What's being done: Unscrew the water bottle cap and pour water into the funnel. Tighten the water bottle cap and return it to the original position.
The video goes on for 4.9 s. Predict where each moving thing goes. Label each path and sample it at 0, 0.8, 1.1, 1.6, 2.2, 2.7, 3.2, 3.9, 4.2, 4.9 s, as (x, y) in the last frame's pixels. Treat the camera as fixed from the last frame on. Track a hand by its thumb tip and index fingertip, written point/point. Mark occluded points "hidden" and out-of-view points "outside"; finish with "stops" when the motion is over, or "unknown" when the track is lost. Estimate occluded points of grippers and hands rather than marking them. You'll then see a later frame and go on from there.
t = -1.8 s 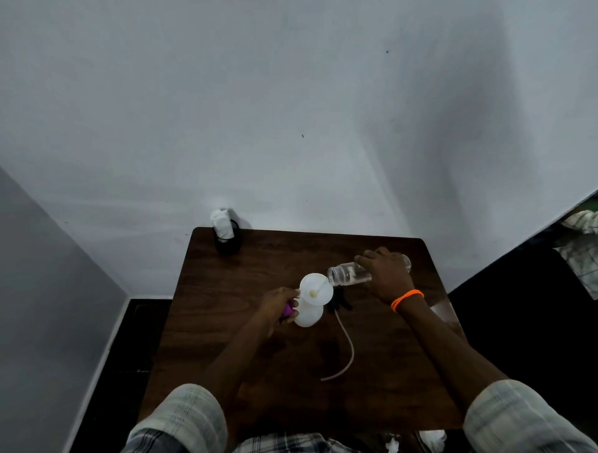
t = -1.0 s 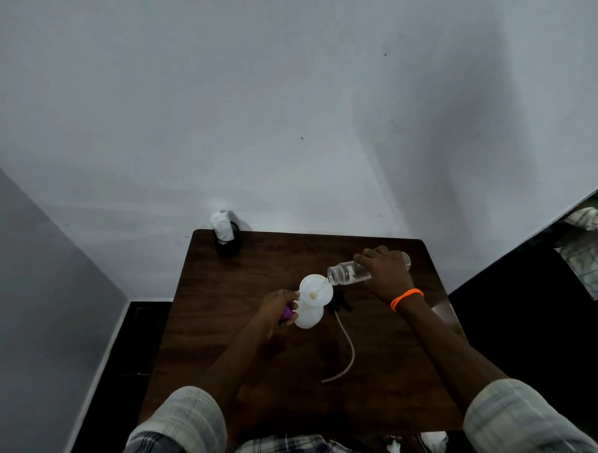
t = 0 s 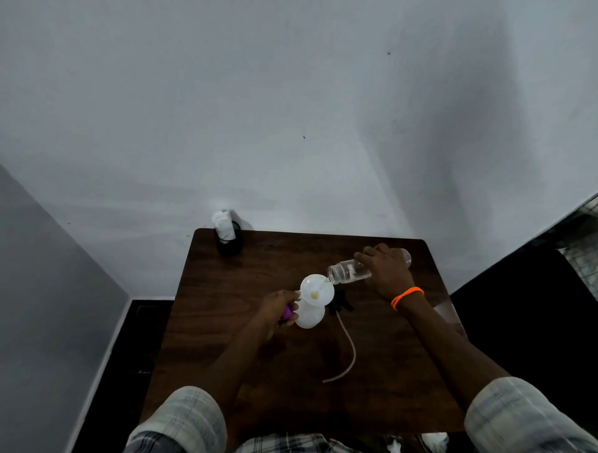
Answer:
clear water bottle: (366, 267) (366, 268) (364, 269) (348, 263) (334, 254) (328, 252) (327, 248) (327, 243) (325, 240) (325, 233)
purple bottle cap: (287, 314) (282, 312) (274, 304) (286, 260) (316, 211) (315, 207) (317, 203) (320, 197) (321, 196) (325, 187)
left hand: (299, 296)/(299, 302) (288, 286)/(294, 301) (268, 290)/(279, 299) (298, 257)/(286, 255) (325, 224)/(322, 200) (326, 217)/(320, 202) (329, 212)/(321, 198) (318, 211)/(318, 192) (315, 200)/(316, 188) (309, 187)/(314, 185)
right hand: (371, 283)/(360, 263) (370, 283)/(359, 264) (367, 282)/(357, 263) (348, 278)/(350, 252) (324, 262)/(327, 243) (317, 254)/(325, 241) (316, 250)/(327, 239) (317, 244)/(327, 234) (316, 241)/(324, 230) (316, 232)/(326, 223)

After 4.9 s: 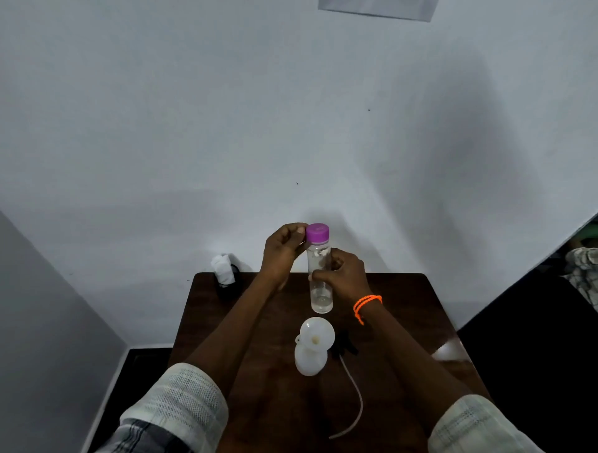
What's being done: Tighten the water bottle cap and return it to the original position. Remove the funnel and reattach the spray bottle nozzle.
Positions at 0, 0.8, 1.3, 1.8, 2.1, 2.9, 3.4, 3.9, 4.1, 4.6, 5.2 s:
clear water bottle: (320, 277) (319, 275) (317, 274) (316, 275) (311, 274) (282, 280) (274, 280) (270, 277) stops
purple bottle cap: (318, 233) (318, 232) (315, 230) (314, 230) (310, 232) (281, 249) (274, 257) (270, 256) stops
left hand: (302, 233)/(308, 231) (311, 228)/(308, 226) (321, 238)/(309, 227) (317, 237)/(313, 225) (304, 233)/(309, 227) (277, 273)/(280, 268) (271, 277)/(269, 279) (266, 272)/(265, 277) (265, 274)/(264, 275) (264, 290)/(269, 290) (300, 316)/(301, 331)
right hand: (312, 277)/(321, 267) (312, 275)/(320, 264) (309, 272)/(317, 263) (309, 272)/(317, 263) (306, 274)/(310, 261) (272, 282)/(280, 269) (266, 276)/(272, 268) (260, 270)/(269, 265) (259, 272)/(270, 265) (283, 291)/(292, 272) (319, 306)/(321, 304)

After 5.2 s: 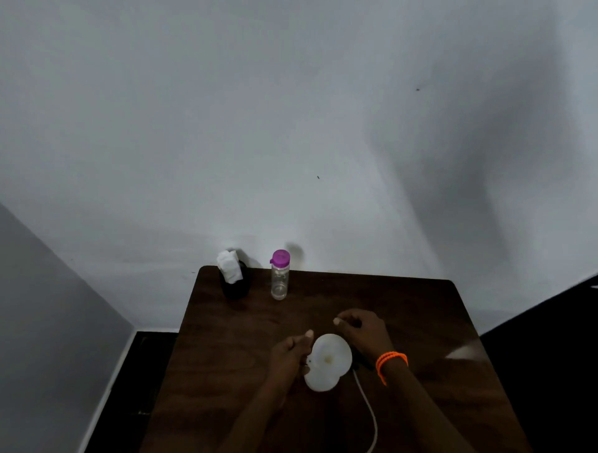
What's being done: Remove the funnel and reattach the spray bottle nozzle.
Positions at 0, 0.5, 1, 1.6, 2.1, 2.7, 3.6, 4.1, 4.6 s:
white plastic funnel: (331, 356) (333, 353) (331, 353) (337, 336) (327, 308) (320, 296) stops
left hand: (313, 334)/(313, 351) (310, 359)/(311, 352) (310, 358)/(310, 358) (314, 333)/(317, 336) (311, 307)/(312, 309) (309, 302)/(307, 300) (303, 319)/(307, 317) (316, 397)/(309, 350) (324, 397)/(318, 351)
right hand: (335, 322)/(337, 318) (350, 347)/(348, 340) (348, 351)/(347, 344) (355, 330)/(351, 326) (346, 320)/(341, 312) (328, 304)/(329, 296) (357, 321)/(360, 314) (341, 357)/(359, 355) (347, 357)/(362, 355)

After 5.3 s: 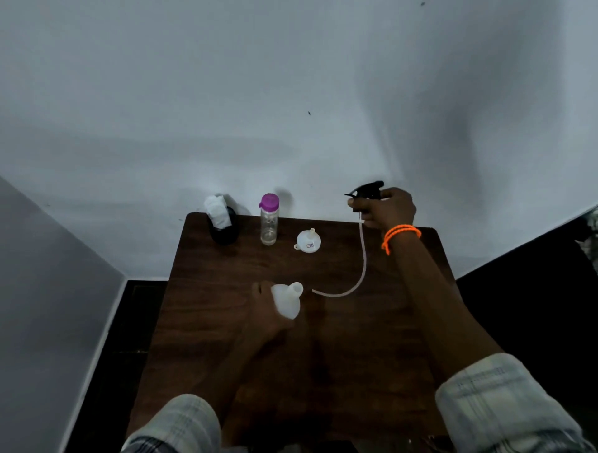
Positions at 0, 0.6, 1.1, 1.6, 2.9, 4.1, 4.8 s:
white spray bottle body: (286, 301) (281, 304) (277, 303) (278, 297) (289, 272) stops
black spray nozzle with tube: (365, 192) (331, 185) (328, 178) (316, 176) (302, 231) stops
left hand: (297, 324)/(273, 288) (290, 328)/(266, 298) (290, 324)/(262, 295) (290, 325)/(261, 286) (306, 295)/(271, 261) (311, 286)/(276, 260) (311, 293)/(276, 262)
right hand: (349, 203)/(369, 201) (310, 202)/(336, 195) (306, 196)/(333, 189) (293, 188)/(319, 184) (297, 252)/(296, 237) (287, 253)/(297, 242) (283, 254)/(305, 252)

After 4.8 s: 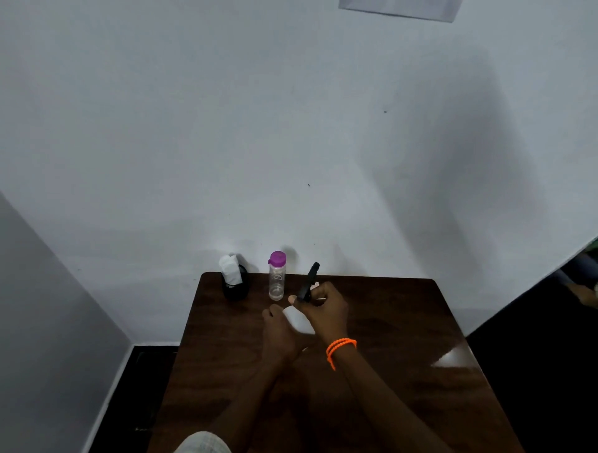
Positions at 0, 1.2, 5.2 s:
white spray bottle body: (298, 319) (292, 329) outside
black spray nozzle with tube: (308, 284) (300, 293) (336, 388)
left hand: (318, 340)/(284, 313) (315, 348)/(280, 326) outside/(315, 425)
right hand: (292, 303)/(310, 300) (288, 311)/(292, 303) (311, 379)/(324, 399)

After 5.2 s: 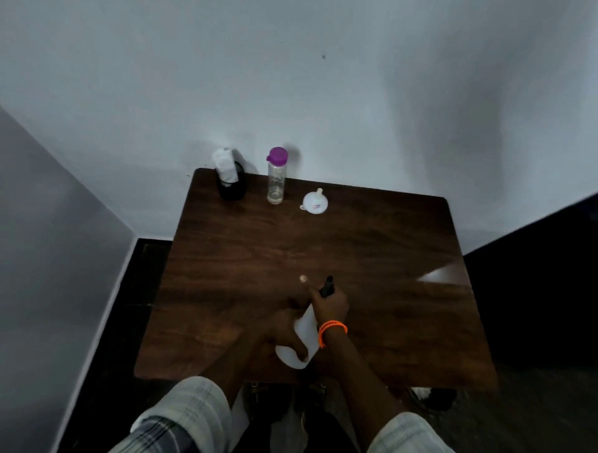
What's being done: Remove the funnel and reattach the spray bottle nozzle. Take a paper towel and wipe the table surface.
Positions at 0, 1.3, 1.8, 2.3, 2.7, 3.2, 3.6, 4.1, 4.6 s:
white spray bottle body: (299, 343) (354, 302) (353, 241) (350, 209) (351, 205) stops
black spray nozzle with tube: (327, 288) (379, 259) (370, 215) (363, 191) (365, 184) stops
right hand: (303, 278)/(314, 296) (356, 264)/(368, 273) (354, 227)/(370, 220) (354, 201)/(369, 188) (356, 195)/(371, 183) (351, 207)/(362, 198) (276, 207)/(277, 203) (236, 169)/(234, 166) (231, 167)/(231, 164)

